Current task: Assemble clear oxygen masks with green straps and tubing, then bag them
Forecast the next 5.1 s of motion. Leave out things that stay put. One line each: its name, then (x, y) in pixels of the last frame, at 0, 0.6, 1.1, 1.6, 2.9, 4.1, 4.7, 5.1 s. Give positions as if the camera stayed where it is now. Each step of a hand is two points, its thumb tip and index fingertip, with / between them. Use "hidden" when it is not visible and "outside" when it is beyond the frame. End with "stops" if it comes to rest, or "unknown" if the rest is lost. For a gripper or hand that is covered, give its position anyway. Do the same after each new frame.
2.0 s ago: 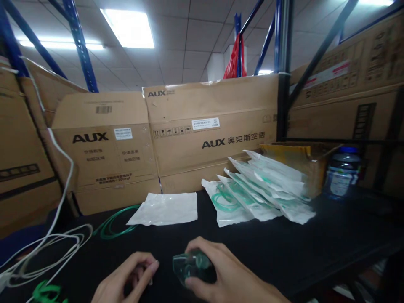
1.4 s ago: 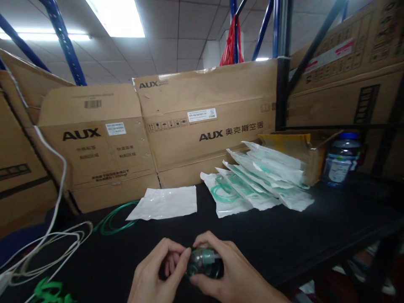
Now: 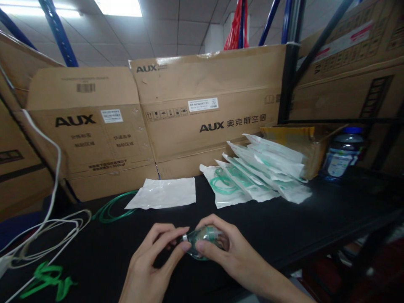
small metal nose clip: (185, 238) (188, 241) (191, 242) (190, 244) stops
left hand: (187, 244)/(189, 231) (190, 249)/(192, 232) (192, 250)/(195, 233) (193, 250)/(195, 236) (194, 254)/(197, 235) (194, 255)/(197, 236) (195, 254)/(196, 233) (193, 251)/(197, 237)

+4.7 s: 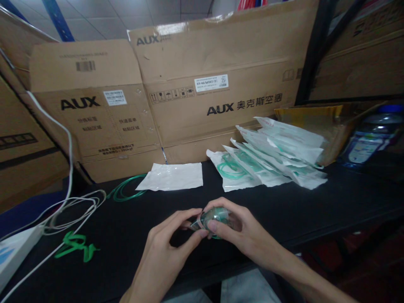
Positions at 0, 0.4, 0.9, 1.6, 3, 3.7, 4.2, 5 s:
clear green oxygen mask: (215, 222) (215, 223) (210, 226) (210, 222) (211, 225) (214, 230) (214, 234) (209, 223)
small metal nose clip: (200, 222) (201, 223) (195, 226) (194, 220) (198, 222) (207, 228) (207, 230) (205, 224)
left hand: (203, 231)/(204, 213) (202, 228)/(205, 217) (193, 218)/(193, 219) (197, 220)/(197, 237) (199, 226)/(201, 232) (207, 230)/(203, 239) (210, 233)/(203, 241) (206, 225)/(206, 234)
right hand: (207, 223)/(204, 217) (208, 225)/(206, 217) (203, 243)/(199, 219) (203, 233)/(200, 214) (214, 222)/(210, 219) (209, 231)/(208, 228) (210, 235)/(207, 231) (210, 228)/(205, 203)

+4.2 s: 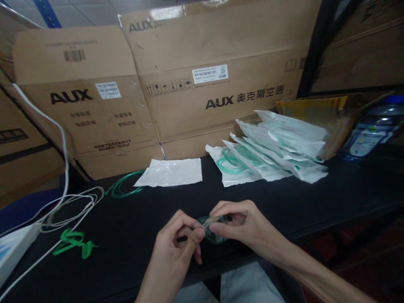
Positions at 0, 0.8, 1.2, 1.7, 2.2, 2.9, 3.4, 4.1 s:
clear green oxygen mask: (213, 230) (208, 219) (216, 216) (211, 220) (212, 230) (202, 238) (203, 230) (213, 234)
small metal nose clip: (206, 226) (204, 220) (208, 215) (206, 220) (207, 222) (200, 230) (201, 223) hidden
left hand: (209, 229)/(202, 236) (205, 221)/(205, 230) (204, 223)/(206, 225) (209, 231)/(208, 232) (199, 226)/(200, 222) (197, 230)/(192, 236) (197, 224)/(194, 224) (202, 228)/(201, 223)
right hand: (209, 231)/(206, 227) (209, 224)/(204, 199) (205, 232)/(203, 206) (204, 233)/(199, 216) (207, 244)/(202, 219) (203, 258)/(199, 236) (203, 248)/(195, 225) (211, 238)/(194, 234)

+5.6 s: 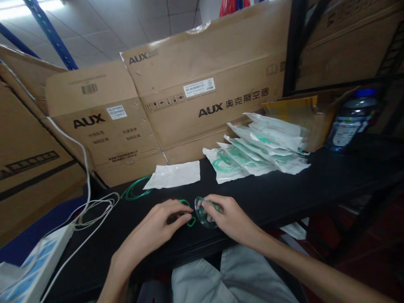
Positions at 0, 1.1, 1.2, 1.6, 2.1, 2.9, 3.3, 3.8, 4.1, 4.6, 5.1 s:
clear green oxygen mask: (206, 212) (203, 200) (202, 200) (202, 203) stops
small metal nose clip: (198, 203) hidden hidden hidden hidden hidden hidden (200, 195) (198, 194) hidden hidden
green elastic strap: (187, 212) (189, 204) (188, 209) (188, 200) (186, 202) (188, 198) stops
left hand: (191, 216)/(197, 213) (194, 211)/(201, 205) (194, 209)/(198, 207) (189, 208)/(194, 197) (190, 207)/(195, 200) (196, 210)/(199, 210) (193, 210)/(197, 208) (192, 212)/(197, 207) (192, 215)/(198, 208) (193, 210)/(197, 202) (196, 211)/(200, 206)
right hand: (203, 202)/(199, 211) (200, 192)/(199, 196) (198, 194)/(197, 197) (204, 190)/(195, 197) (201, 197)/(193, 192) (199, 199)/(192, 190) (199, 200)/(193, 189) (198, 204)/(196, 191) (198, 207)/(197, 194) (198, 208)/(195, 197) (202, 211)/(200, 195)

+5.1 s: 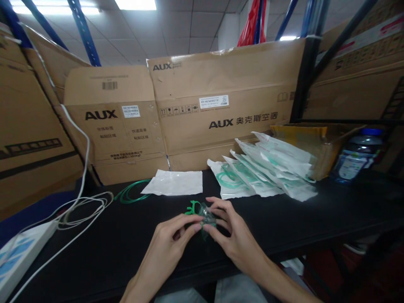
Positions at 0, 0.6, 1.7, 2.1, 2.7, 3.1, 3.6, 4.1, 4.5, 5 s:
clear green oxygen mask: (207, 221) (210, 227) (203, 219) (216, 208) (229, 204) (227, 203) (222, 210) stops
small metal nose clip: hidden hidden (199, 211) (215, 204) (229, 195) (226, 196) (219, 204) stops
green elastic strap: (193, 209) (198, 220) (197, 226) (193, 224) (179, 231) (187, 224) (186, 222) (183, 228) (179, 231) (179, 231)
left hand: (200, 226)/(204, 221) (205, 237)/(207, 222) (198, 230)/(199, 220) (195, 235)/(196, 213) (170, 242)/(175, 224) (162, 234)/(169, 232) (176, 224)/(184, 215) (178, 226)/(182, 223) (174, 223)/(174, 224) (175, 223)/(179, 220)
right hand: (207, 227)/(207, 209) (212, 222)/(207, 231) (214, 213)/(212, 208) (210, 216)/(210, 197) (223, 202)/(222, 196) (221, 206)/(220, 197) (216, 215)/(214, 204) stops

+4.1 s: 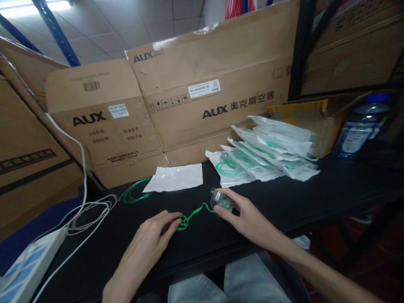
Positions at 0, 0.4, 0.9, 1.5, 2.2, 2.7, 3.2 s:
clear green oxygen mask: (220, 201) (220, 201) (220, 201) (213, 215) (213, 222) (211, 227) (211, 227)
small metal nose clip: (217, 196) (217, 196) (217, 196) (210, 214) (208, 221) (208, 227) (207, 227)
green elastic strap: (185, 221) (181, 225) (181, 225) (184, 222) (188, 240) (188, 232) (197, 224)
left hand: (179, 220)/(185, 216) (176, 218)/(176, 219) (176, 218)/(180, 215) (183, 217)/(180, 213) (189, 221)/(193, 213) (188, 220)/(195, 223) (190, 221)/(195, 224)
right hand: (215, 207)/(212, 195) (216, 208)/(213, 196) (215, 208)/(212, 195) (212, 228)/(206, 209) (212, 238)/(203, 214) (211, 245)/(199, 218) (210, 246)/(198, 220)

